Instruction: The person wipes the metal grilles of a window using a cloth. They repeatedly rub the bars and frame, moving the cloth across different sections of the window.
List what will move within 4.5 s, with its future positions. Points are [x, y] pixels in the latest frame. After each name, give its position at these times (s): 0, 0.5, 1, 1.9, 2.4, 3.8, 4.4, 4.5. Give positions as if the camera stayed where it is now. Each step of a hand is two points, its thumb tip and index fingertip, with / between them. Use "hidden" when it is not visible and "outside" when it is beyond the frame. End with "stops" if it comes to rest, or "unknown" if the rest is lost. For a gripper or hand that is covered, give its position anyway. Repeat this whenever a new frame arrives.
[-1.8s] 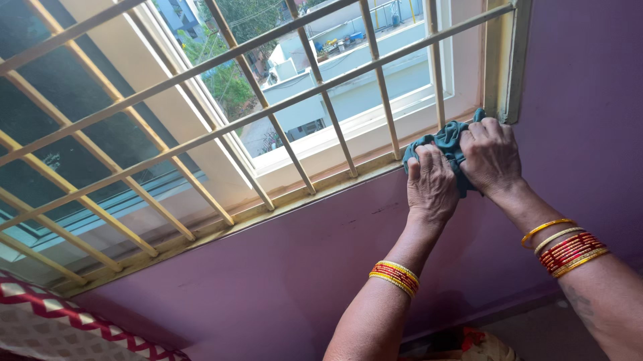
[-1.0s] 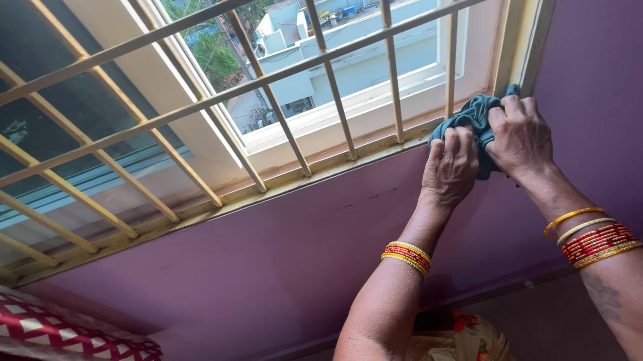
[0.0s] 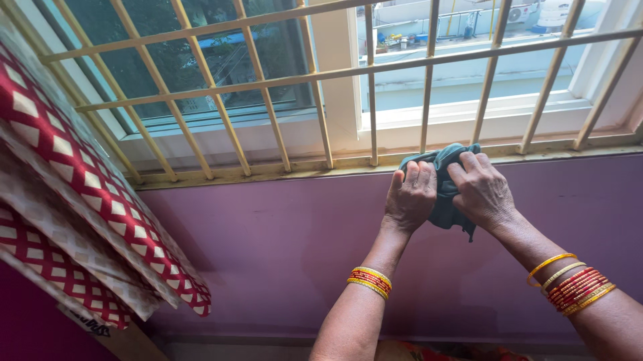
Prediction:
dark teal cloth: [444, 180] [367, 189] [323, 195] [286, 201] [300, 191] [323, 187] [354, 167] [369, 159]
left hand: [429, 178]/[426, 164] [346, 184]/[344, 165] [300, 188]/[300, 173] [264, 184]/[258, 173] [263, 169]/[264, 161] [285, 172]/[281, 163] [293, 134]/[293, 116] [306, 114]/[300, 99]
right hand: [460, 190]/[454, 170] [393, 196]/[376, 173] [350, 201]/[319, 173] [300, 197]/[278, 177] [323, 189]/[303, 166] [323, 131]/[325, 120] [384, 120]/[382, 139] [411, 89]/[400, 116]

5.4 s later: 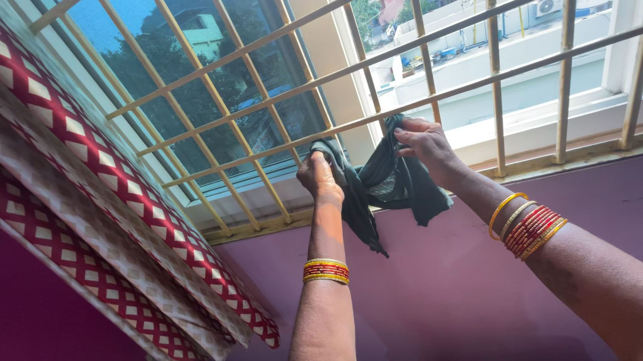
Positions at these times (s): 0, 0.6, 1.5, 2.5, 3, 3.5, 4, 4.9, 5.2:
dark teal cloth: [382, 183] [386, 187] [387, 210] [470, 200] [470, 155] [472, 181] [471, 195] [529, 175] [539, 146]
left hand: [318, 149]/[324, 148] [344, 155]/[340, 144] [359, 200]/[353, 199] [403, 164]/[405, 157] [425, 119]/[427, 113] [428, 146]/[431, 138] [438, 174]/[435, 171] [461, 145]/[470, 144] [489, 93]/[486, 92]
right hand: [398, 131]/[394, 126] [382, 132]/[379, 136] [391, 190]/[398, 187] [500, 134]/[495, 137] [483, 87]/[473, 96] [483, 127]/[477, 127] [477, 162]/[490, 162] [591, 122]/[583, 117] [560, 82]/[551, 74]

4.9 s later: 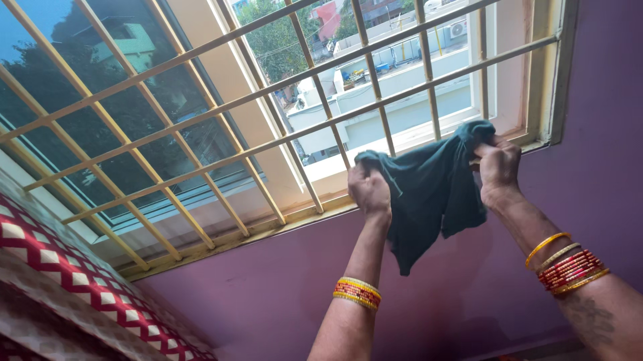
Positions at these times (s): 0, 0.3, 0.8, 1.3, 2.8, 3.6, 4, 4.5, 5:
dark teal cloth: [430, 189] [435, 162] [428, 180] [430, 193] [474, 141] [481, 178] [475, 189] [495, 187] [531, 112]
left hand: [371, 164]/[380, 161] [391, 115]/[389, 113] [389, 137]/[396, 136] [399, 167]/[398, 162] [438, 108]/[436, 105] [445, 147]/[444, 141] [444, 169]/[441, 158] [447, 173]/[447, 160] [531, 113]/[528, 69]
right hand: [473, 139]/[467, 135] [446, 105]/[439, 98] [438, 125]/[429, 123] [443, 149]/[443, 148] [500, 83]/[488, 78] [496, 115]/[494, 110] [496, 138]/[498, 143] [546, 143]/[543, 136] [538, 88]/[542, 74]

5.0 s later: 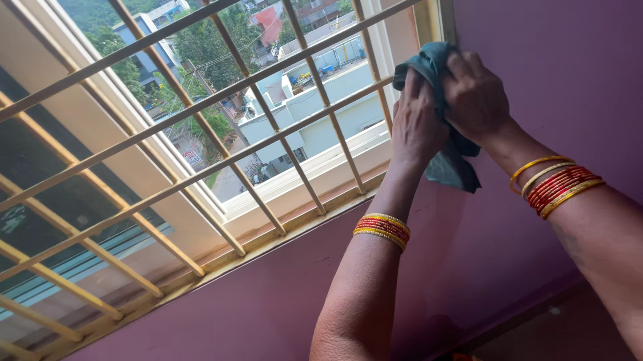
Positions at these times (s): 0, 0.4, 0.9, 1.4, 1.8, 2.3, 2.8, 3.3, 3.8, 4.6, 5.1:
dark teal cloth: [440, 110] [432, 109] [431, 133] [441, 108] [437, 121] [440, 158] [422, 109] [426, 118] [415, 131] [364, 157] [346, 162]
left hand: [440, 111]/[427, 68] [431, 137]/[416, 104] [424, 148]/[423, 131] [424, 111]/[414, 97] [427, 126]/[424, 106] [427, 143]/[423, 137] [396, 65]/[396, 53] [397, 74]/[395, 64] [384, 87]/[382, 79] [314, 121]/[309, 116] [301, 132]/[295, 126]
right hand: [442, 85]/[442, 71] [436, 112]/[433, 95] [434, 137]/[438, 129] [457, 95]/[458, 91] [446, 111]/[446, 111] [445, 144]/[449, 141] [432, 70]/[423, 58] [424, 70]/[420, 55] [406, 71]/[406, 72] [359, 98]/[347, 89] [347, 114]/[338, 106]

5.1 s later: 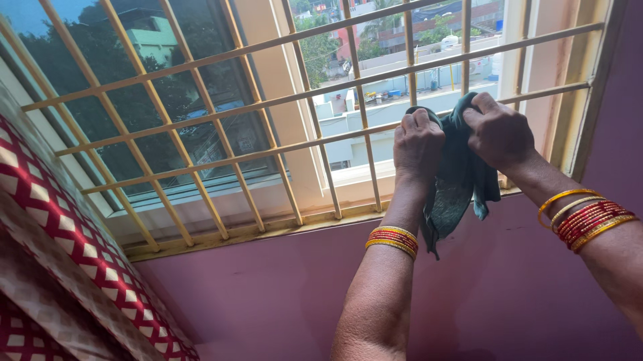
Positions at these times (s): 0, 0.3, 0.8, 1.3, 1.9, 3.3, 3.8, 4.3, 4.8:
dark teal cloth: [455, 168] [443, 179] [432, 174] [424, 167] [366, 192] [295, 203] [283, 202] [345, 206] [382, 168]
left hand: [424, 132]/[420, 126] [414, 135]/[411, 128] [395, 142]/[392, 135] [385, 139]/[381, 130] [334, 144]/[333, 145] [263, 175]/[260, 167] [242, 174]/[242, 168] [321, 158]/[318, 152] [360, 126]/[354, 119]
right hand: [472, 128]/[467, 119] [434, 121]/[433, 116] [444, 120]/[438, 116] [447, 118]/[443, 111] [372, 142]/[369, 137] [316, 154]/[317, 152] [300, 146]/[301, 148] [337, 142]/[338, 138] [386, 108]/[382, 102]

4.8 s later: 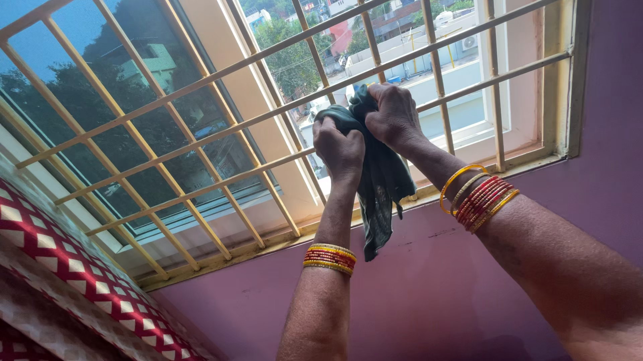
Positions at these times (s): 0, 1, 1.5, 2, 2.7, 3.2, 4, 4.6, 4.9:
dark teal cloth: [378, 170] [380, 197] [364, 187] [390, 230] [399, 226] [403, 245] [396, 248] [402, 238] [371, 212]
left hand: [349, 131]/[342, 126] [349, 147]/[337, 139] [348, 153]/[336, 137] [376, 189]/[361, 182] [387, 189]/[373, 189] [388, 212]/[375, 206] [358, 246]/[366, 239] [393, 281]/[397, 277] [341, 199]/[343, 198]
right hand: [372, 110]/[368, 104] [338, 119]/[348, 128] [354, 149]/[355, 132] [370, 175]/[368, 173] [366, 160]/[364, 162] [378, 194]/[379, 192] [392, 197]/[381, 190] [398, 178]/[394, 179] [380, 177]/[382, 165]

